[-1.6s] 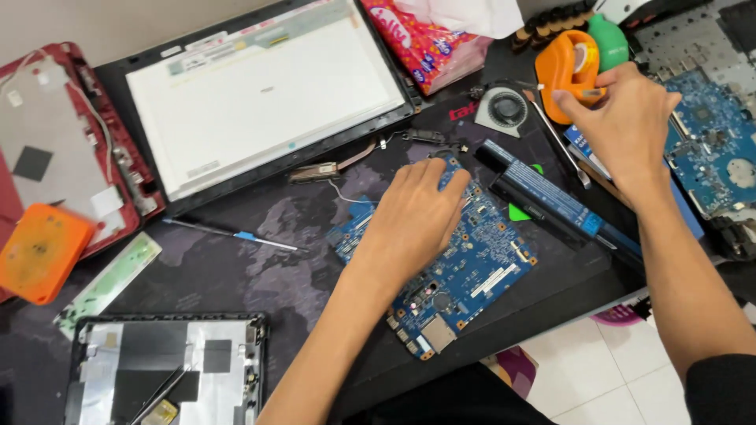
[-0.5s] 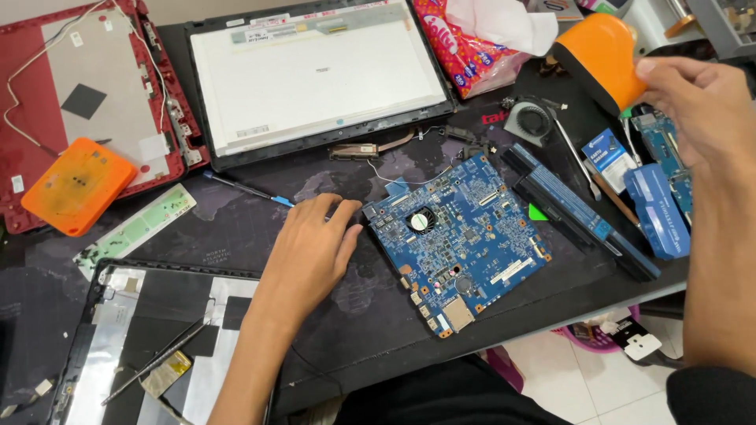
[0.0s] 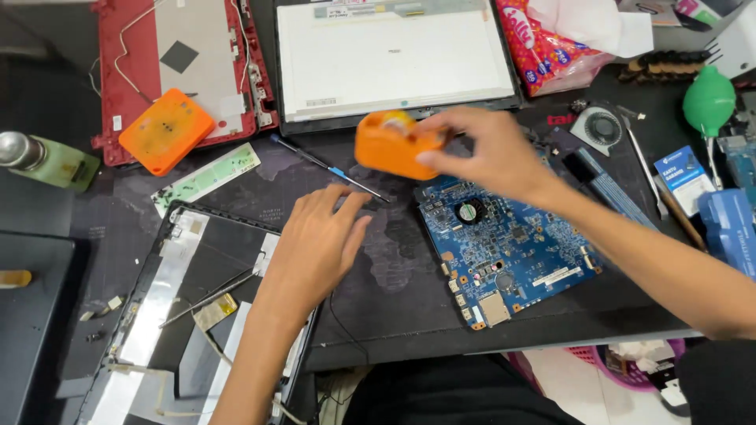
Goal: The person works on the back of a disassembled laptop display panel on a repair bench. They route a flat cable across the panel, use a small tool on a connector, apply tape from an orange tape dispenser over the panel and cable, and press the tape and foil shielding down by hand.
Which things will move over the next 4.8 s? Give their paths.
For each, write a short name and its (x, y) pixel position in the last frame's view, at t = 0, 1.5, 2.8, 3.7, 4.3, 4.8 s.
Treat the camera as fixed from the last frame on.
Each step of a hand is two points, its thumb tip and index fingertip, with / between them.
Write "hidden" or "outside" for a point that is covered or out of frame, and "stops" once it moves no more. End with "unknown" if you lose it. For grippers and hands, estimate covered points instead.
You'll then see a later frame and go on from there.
orange tape dispenser: (398, 144) (396, 160) (396, 160) (381, 166) (252, 187) (259, 200)
left hand: (366, 222)/(365, 198) (513, 227)/(532, 197) (691, 250)/(702, 238) (281, 238)/(276, 209) (230, 273)/(202, 240) (247, 224)/(210, 176)
right hand: (428, 157)/(421, 128) (681, 152)/(694, 159) outside (398, 203)/(398, 148) (263, 224)/(268, 173) (280, 198)/(276, 190)

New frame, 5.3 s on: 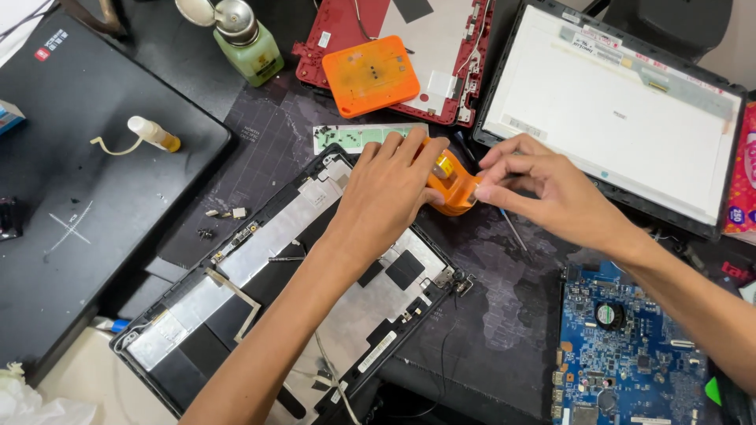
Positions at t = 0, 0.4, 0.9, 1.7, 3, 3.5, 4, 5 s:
orange tape dispenser: (449, 182) (449, 182) (441, 170) (419, 166) stops
flat beige display cable: (248, 323) (248, 323) (248, 323) (248, 323) (265, 353) (241, 328) stops
strip of clear tape: hidden (482, 194) (485, 175) (493, 162) (153, 284) (160, 279) (159, 279) (183, 285)
left hand: (435, 199)/(441, 141) (430, 195)/(435, 138) (425, 177)/(427, 135) (345, 246)/(348, 188) (221, 342)/(189, 316) (226, 341)/(195, 318) (219, 343)/(203, 321) (219, 344)/(197, 318)
right hand: (485, 197)/(484, 197) (492, 203)/(496, 211) (502, 187)/(501, 196) (514, 174)/(508, 169) (176, 291)/(136, 272) (178, 286)/(148, 265) (175, 288)/(146, 264) (251, 295)/(190, 291)

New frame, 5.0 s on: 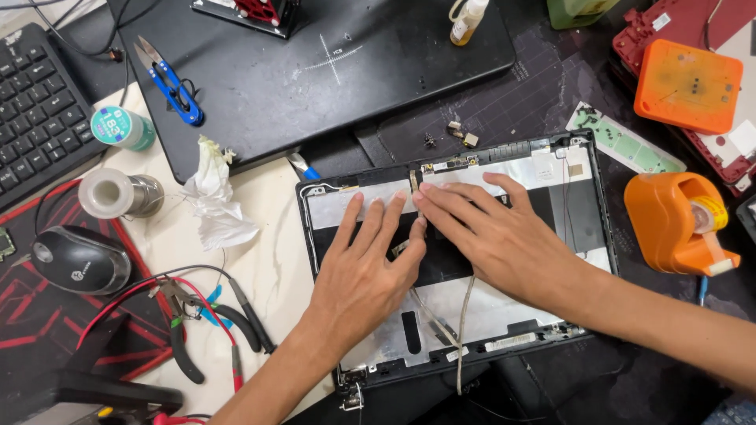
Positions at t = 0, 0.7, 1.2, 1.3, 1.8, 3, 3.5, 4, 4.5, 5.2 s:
flat beige display cable: (399, 248) (411, 272) (415, 277) (413, 273) (404, 280) (418, 249) (416, 248) (408, 256) stops
left hand: (410, 258)/(414, 225) (399, 329)/(430, 292) (393, 331)/(424, 287) (392, 331)/(421, 285) (381, 330)/(433, 299) (409, 301)/(427, 255) (402, 302)/(420, 265) (407, 306)/(451, 260) (633, 296)/(695, 263) (665, 297)/(712, 263)
right hand: (463, 237)/(424, 199) (472, 333)/(469, 310) (438, 359)/(444, 353) (435, 357)/(440, 362) (509, 290)/(482, 252) (510, 188)/(498, 160) (490, 265)/(450, 217) outside (729, 273)/(712, 269) outside/(739, 318)

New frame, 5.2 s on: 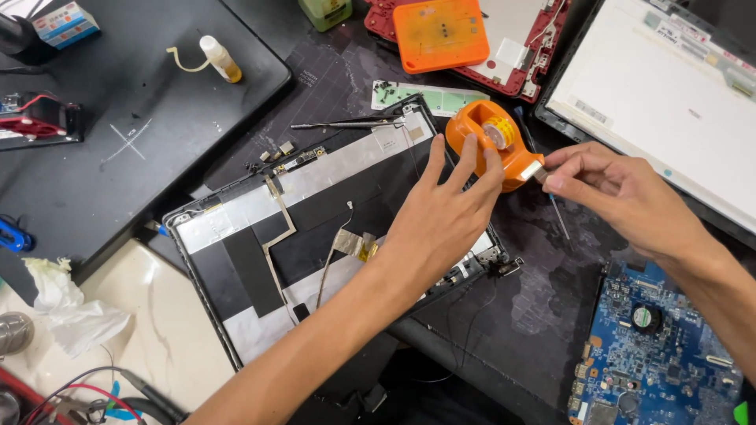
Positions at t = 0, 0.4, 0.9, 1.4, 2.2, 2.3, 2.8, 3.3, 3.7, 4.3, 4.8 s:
orange tape dispenser: (493, 144) (492, 143) (482, 144) (463, 147) stops
strip of clear tape: (540, 176) (539, 178) (527, 178) (363, 235) (234, 215) (236, 215) (242, 218) (239, 218) (239, 221) (244, 225) (255, 242)
left hand: (476, 205)/(493, 161) (475, 203)/(491, 161) (450, 213)/(462, 166) (248, 254)/(240, 220) (244, 259)/(223, 215) (243, 260)/(228, 217) (233, 271)/(256, 226) (234, 270)/(254, 221) (238, 275)/(252, 219) (249, 263)/(251, 223) (243, 273)/(235, 234)
right hand: (555, 182)/(549, 192) (553, 186)/(545, 190) (547, 189)/(546, 187) (401, 231)/(393, 225) (274, 226)/(260, 190) (272, 226)/(263, 192) (274, 224)/(272, 193) (271, 225)/(273, 192) (272, 229)/(273, 197) (322, 249)/(275, 219) (331, 269)/(288, 239)

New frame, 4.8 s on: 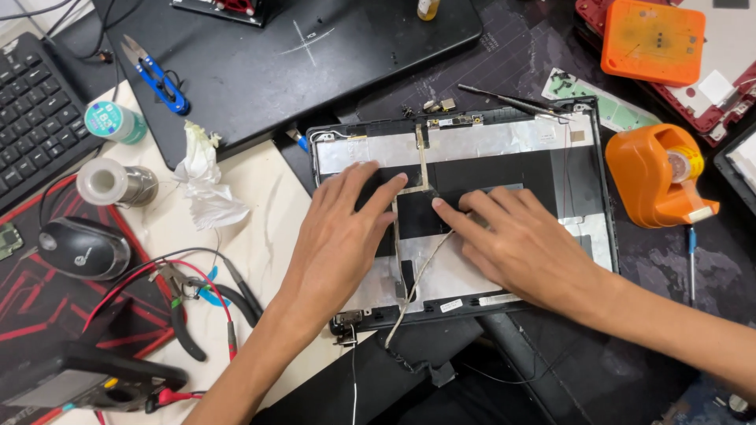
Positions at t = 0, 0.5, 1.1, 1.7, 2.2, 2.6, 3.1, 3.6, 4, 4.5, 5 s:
left hand: (388, 219)/(398, 179) (375, 288)/(383, 259) (386, 346)/(384, 320) (384, 343)/(373, 331) (453, 393)/(425, 345) (407, 329)/(398, 305) (370, 286)/(388, 268) (373, 309)/(413, 280) (379, 317)/(370, 303) (377, 344)/(357, 339) (367, 307)/(394, 260)
right hand: (465, 248)/(440, 203) (438, 286)/(416, 256) (457, 294)/(433, 276) (452, 303)/(434, 289) (437, 323)/(428, 323) (432, 332)/(430, 315) (412, 352)/(374, 333) (444, 365)/(421, 355) (468, 325)/(457, 306) (460, 322)/(453, 302) (451, 330)/(448, 317)

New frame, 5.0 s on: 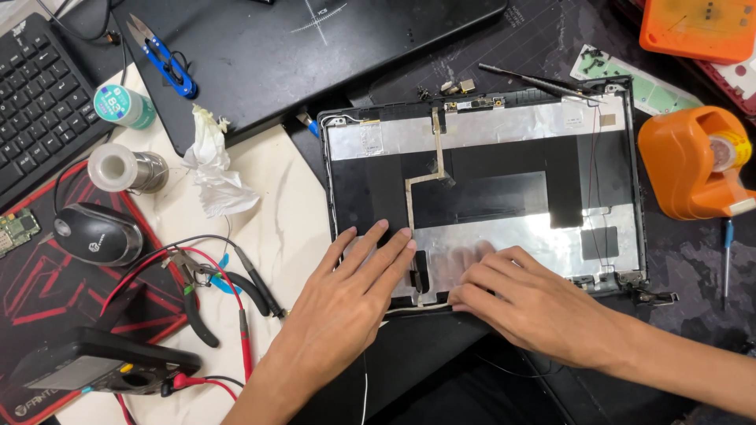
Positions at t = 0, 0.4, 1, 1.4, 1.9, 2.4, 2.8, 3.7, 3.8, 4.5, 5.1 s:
strip of clear tape: hidden hidden hidden hidden hidden (752, 212) (739, 220) (416, 221) (409, 221) (399, 222) (399, 222)
left hand: (377, 291)/(406, 244) (386, 294)/(405, 250) (395, 287)/(405, 248) (391, 290)/(404, 243) (390, 290)/(404, 240) (389, 289)/(402, 241) (388, 289)/(403, 240) (391, 302)/(404, 255) (389, 300)/(403, 255) (396, 305)/(402, 253) (394, 308)/(403, 254)
right hand: (465, 316)/(462, 302) (461, 313)/(460, 292) (748, 207)/(748, 187) (750, 203)/(747, 194) outside outside (753, 228)/(753, 239) (432, 253)/(398, 195) (426, 249)/(395, 199) (411, 239)/(391, 201) (405, 248)/(393, 198)

